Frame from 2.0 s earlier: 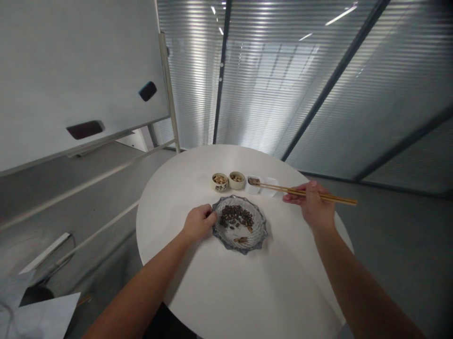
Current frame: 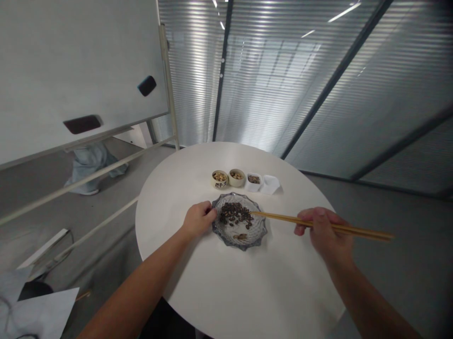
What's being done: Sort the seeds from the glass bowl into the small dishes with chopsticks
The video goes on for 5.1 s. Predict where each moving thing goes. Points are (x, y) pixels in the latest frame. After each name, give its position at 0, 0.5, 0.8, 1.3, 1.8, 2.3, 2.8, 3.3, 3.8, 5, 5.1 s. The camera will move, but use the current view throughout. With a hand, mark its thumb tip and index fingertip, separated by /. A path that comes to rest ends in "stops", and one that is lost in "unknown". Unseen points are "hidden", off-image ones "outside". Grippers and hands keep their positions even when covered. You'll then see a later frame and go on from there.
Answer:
pair of wooden chopsticks: (319, 225) (310, 185) (296, 183) (298, 221) (290, 225) (294, 233) (300, 230) (316, 211) (297, 185) (282, 229) (282, 229)
light brown seed: (253, 213) (256, 177) hidden hidden hidden hidden hidden hidden hidden hidden hidden
light brown seed: hidden hidden hidden hidden (239, 235) (239, 232) (244, 226) (252, 196) (253, 178) hidden hidden
right hand: (316, 209)/(302, 220) (314, 170)/(301, 181) (295, 171)/(291, 178) (293, 210)/(286, 220) (287, 211)/(281, 224) (288, 217)/(281, 232) (303, 214)/(291, 226) (326, 195)/(312, 209) (302, 172)/(293, 181) (285, 215)/(275, 227) (283, 216)/(273, 227)

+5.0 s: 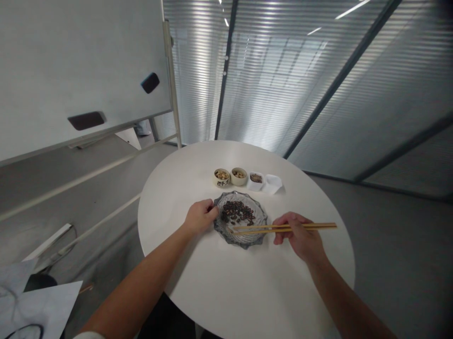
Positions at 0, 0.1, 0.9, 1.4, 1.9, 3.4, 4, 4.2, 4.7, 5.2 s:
pair of wooden chopsticks: (285, 228) (284, 228) (291, 237) (323, 209) (302, 185) (282, 209) (280, 214) (278, 216) (284, 214) (308, 214)
light brown seed: (234, 232) (234, 232) (235, 231) (255, 191) (257, 176) hidden hidden hidden hidden hidden
small dark seed: hidden hidden hidden hidden hidden hidden hidden hidden (235, 203) (246, 192)
right hand: (288, 215)/(278, 226) (286, 215)/(276, 226) (288, 223)/(278, 235) (336, 194)/(317, 206) (314, 172)/(299, 181) (285, 196)/(273, 206) (278, 204)/(265, 210) (275, 206)/(264, 213) (291, 202)/(274, 211) (328, 203)/(303, 213)

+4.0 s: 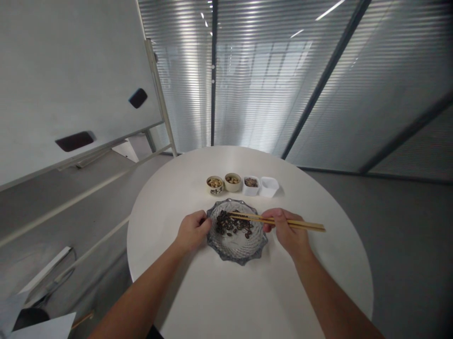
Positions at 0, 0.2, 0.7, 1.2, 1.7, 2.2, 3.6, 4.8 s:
pair of wooden chopsticks: (277, 221) (276, 223) (281, 221) (306, 220) (322, 195) (318, 194) (267, 227) (281, 225)
small dark seed: hidden hidden (228, 213) (238, 200) (268, 178) hidden hidden hidden
right hand: (274, 210)/(262, 218) (271, 213)/(261, 220) (287, 207)/(270, 218) (325, 206)/(301, 219) (340, 181)/(314, 191) (321, 180)/(306, 189) (263, 217)/(257, 226) (276, 216)/(275, 220)

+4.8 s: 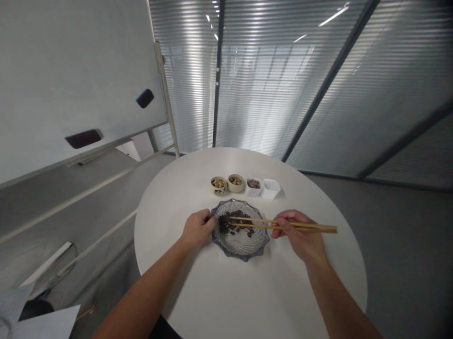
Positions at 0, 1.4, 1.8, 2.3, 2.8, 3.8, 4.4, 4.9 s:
pair of wooden chopsticks: (283, 225) (280, 226) (280, 227) (281, 225) (275, 229) (269, 229) (267, 239) (272, 232)
right hand: (278, 216)/(277, 220) (276, 212)/(273, 222) (277, 213)/(271, 223) (283, 212)/(274, 223) (273, 217)/(266, 227) (266, 217)/(260, 227) (265, 231)/(256, 239) (272, 222)/(263, 229)

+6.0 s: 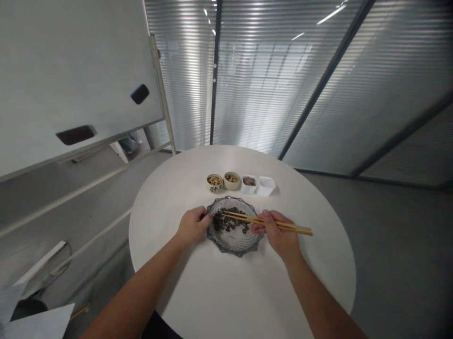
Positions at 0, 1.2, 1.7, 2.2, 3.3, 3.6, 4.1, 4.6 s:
pair of wooden chopsticks: (266, 222) (288, 226) (312, 196) (315, 197) (279, 217) (277, 218) (272, 217) (268, 217)
small dark seed: hidden (232, 204) (265, 178) hidden hidden hidden hidden hidden
right hand: (262, 210)/(258, 220) (291, 213)/(276, 219) (317, 183)/(302, 192) (323, 186)/(309, 193) (274, 207)/(268, 215) (274, 207)/(269, 216) (272, 207)/(265, 217) (269, 205)/(262, 215)

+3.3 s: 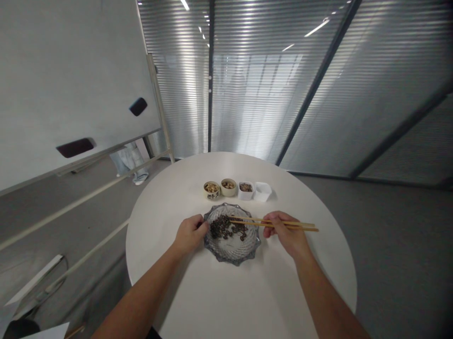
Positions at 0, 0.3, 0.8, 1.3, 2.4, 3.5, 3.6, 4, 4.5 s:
pair of wooden chopsticks: (275, 223) (273, 224) (268, 224) (264, 223) (262, 225) (265, 222) (266, 222) (294, 212) (301, 207)
small dark seed: hidden hidden hidden hidden hidden (221, 219) (222, 218) (244, 192) (262, 187)
right hand: (269, 213)/(264, 221) (269, 213)/(266, 222) (267, 213)/(261, 223) (264, 211)/(259, 221) (257, 217)/(257, 225) (271, 207)/(262, 220) (274, 207)/(264, 219) (309, 201)/(294, 212) (307, 197)/(298, 204)

